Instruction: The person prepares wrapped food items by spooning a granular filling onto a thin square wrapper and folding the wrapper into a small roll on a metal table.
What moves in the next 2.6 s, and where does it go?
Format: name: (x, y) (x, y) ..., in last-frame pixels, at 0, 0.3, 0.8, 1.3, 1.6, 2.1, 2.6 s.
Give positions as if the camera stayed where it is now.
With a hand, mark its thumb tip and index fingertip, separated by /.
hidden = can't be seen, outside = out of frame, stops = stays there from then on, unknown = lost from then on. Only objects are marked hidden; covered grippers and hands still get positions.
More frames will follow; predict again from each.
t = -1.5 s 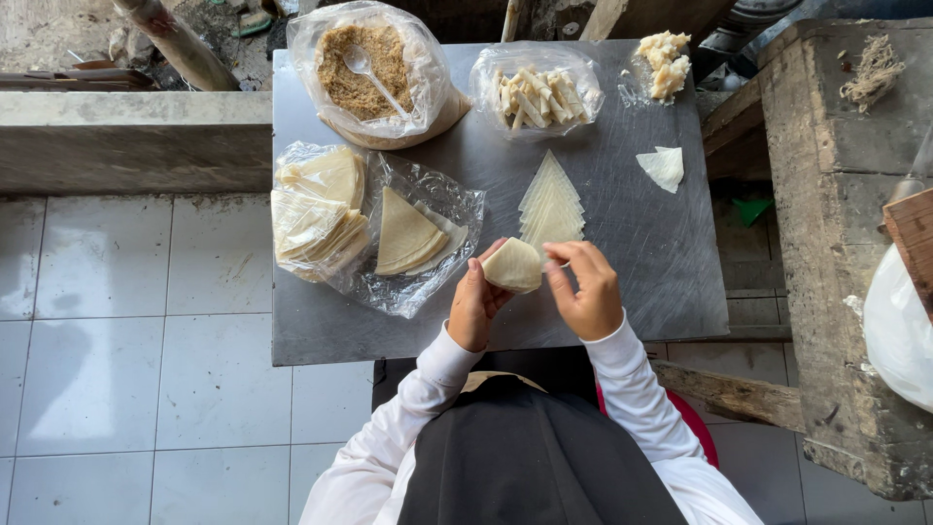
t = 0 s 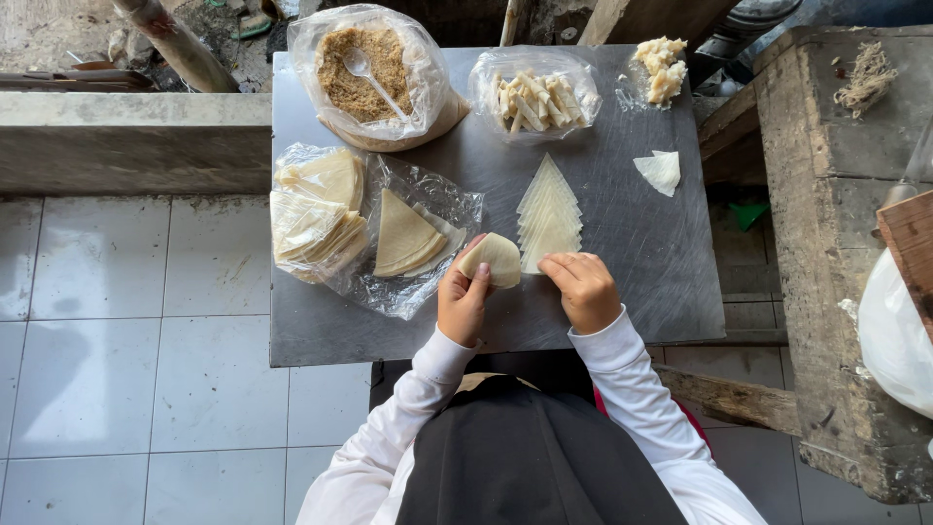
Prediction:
small stack of thin pale wrappers: (493, 260) (494, 260) (514, 264) (506, 276) (513, 275) (485, 259) (487, 259)
single thin triangular wrapper: hidden hidden hidden (524, 267) (530, 266) (558, 250) (548, 256)
left hand: (485, 265)/(485, 238) (486, 267)/(486, 240) (479, 265)/(516, 246) (518, 281)/(515, 247) (530, 290)/(521, 250) (484, 266)/(479, 239) (485, 267)/(479, 239)
right hand: (555, 268)/(543, 261) (552, 273)/(540, 260) (515, 281)/(518, 270) (530, 280)/(528, 272) (536, 277)/(538, 266) (577, 242)/(566, 237) (552, 286)/(542, 278)

